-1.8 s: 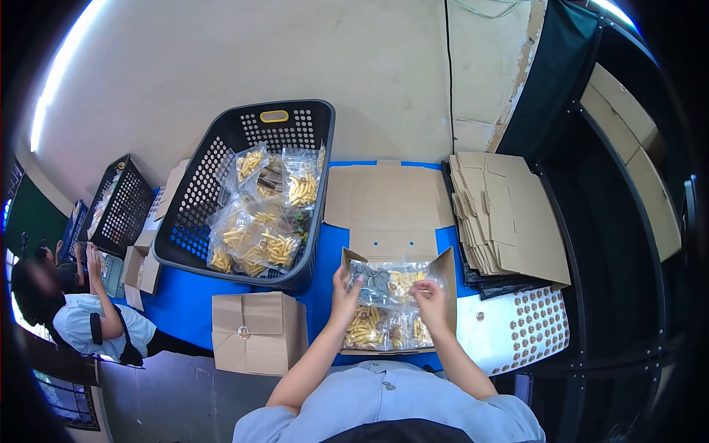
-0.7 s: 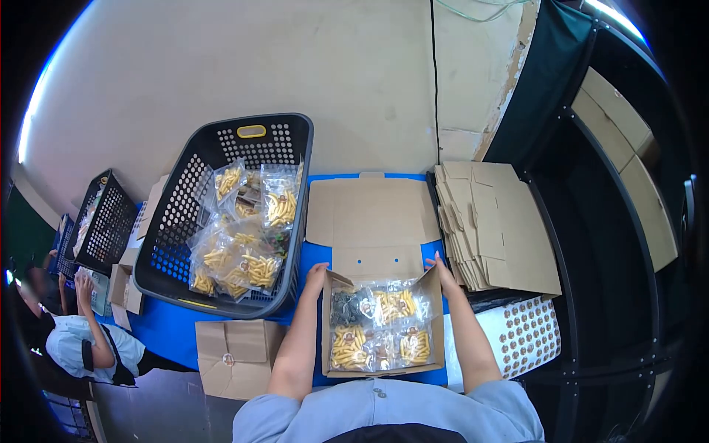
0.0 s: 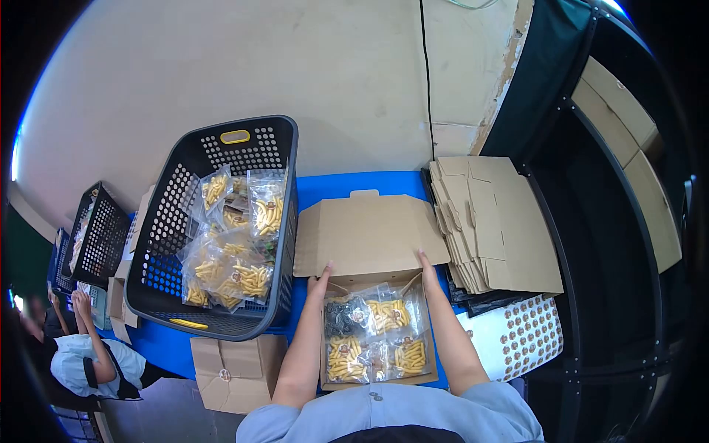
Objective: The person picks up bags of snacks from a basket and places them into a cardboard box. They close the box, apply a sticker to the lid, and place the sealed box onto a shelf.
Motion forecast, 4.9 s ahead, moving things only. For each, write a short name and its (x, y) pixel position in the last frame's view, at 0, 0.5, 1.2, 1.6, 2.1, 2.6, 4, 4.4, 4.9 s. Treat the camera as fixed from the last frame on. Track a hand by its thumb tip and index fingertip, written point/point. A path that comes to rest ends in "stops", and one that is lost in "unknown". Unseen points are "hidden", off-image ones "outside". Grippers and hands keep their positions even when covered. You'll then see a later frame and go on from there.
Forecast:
flat cardboard box with hinged lid: (377, 323) (377, 324) (385, 323) (388, 327) (387, 335) (380, 332) (374, 304) (374, 298) (372, 295)
left hand: (331, 265)/(327, 268) (330, 273)/(329, 267) (342, 270)/(335, 258) (334, 279)/(332, 274) (318, 313)/(320, 307) (331, 346)/(322, 327) stops
right hand: (420, 250)/(418, 252) (423, 264)/(420, 260) (437, 271)/(436, 264) (457, 285)/(457, 279) (459, 325)/(455, 312) (427, 325)/(436, 305) (391, 354)/(389, 329) (396, 345)/(391, 326) (395, 341)/(390, 319)

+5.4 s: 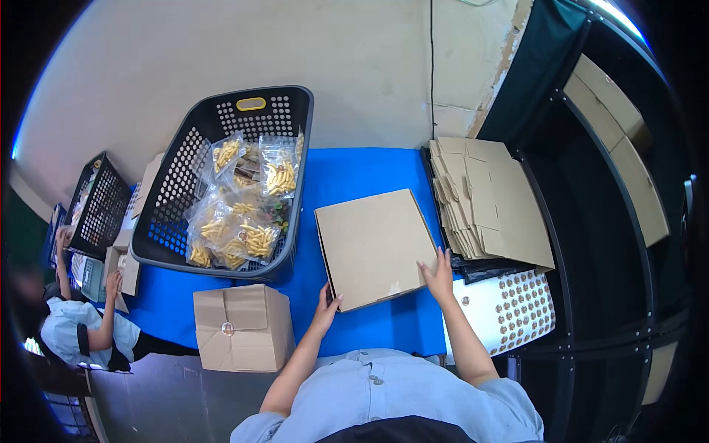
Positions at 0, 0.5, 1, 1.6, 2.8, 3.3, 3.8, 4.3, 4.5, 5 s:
round logo sticker: hidden hidden (503, 308) (472, 298) (391, 306) (388, 306) stops
left hand: (344, 296)/(330, 282) (337, 297)/(324, 283) (337, 303)/(323, 287) (338, 303)/(322, 288) (377, 297)/(377, 290) (389, 301)/(385, 283) (390, 301)/(384, 282) (390, 304)/(388, 285) stops
right hand: (421, 262)/(442, 246) (443, 290)/(442, 282) (499, 310)/(501, 308) (475, 297)/(482, 289) (396, 308)/(394, 312) (390, 306)/(390, 316) (388, 311)/(387, 316) (387, 311)/(390, 320) (392, 311)/(394, 321) (385, 300)/(385, 314)

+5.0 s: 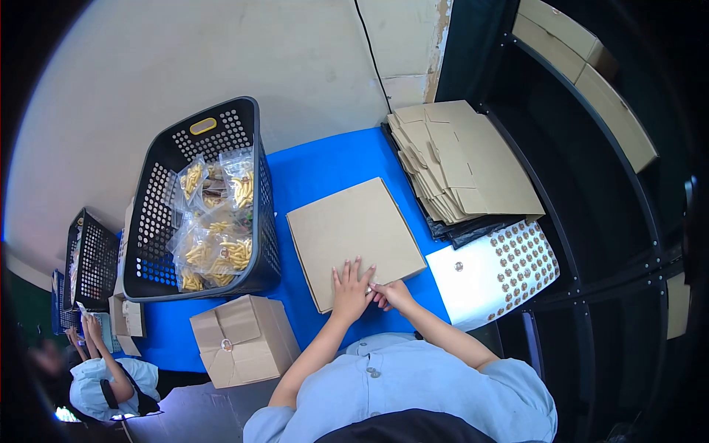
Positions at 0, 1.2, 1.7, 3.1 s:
flat cardboard box with hinged lid: (354, 243) (353, 249) (363, 252) (679, 181)
round logo sticker: (371, 288) (375, 291) (379, 312) (674, 177)
left hand: (374, 289)/(372, 267) (339, 291)/(310, 277) (331, 312)/(313, 293) (649, 99)/(625, 73)
right hand: (371, 284)/(375, 298) (412, 259)/(425, 250) (432, 285)/(447, 263) unknown

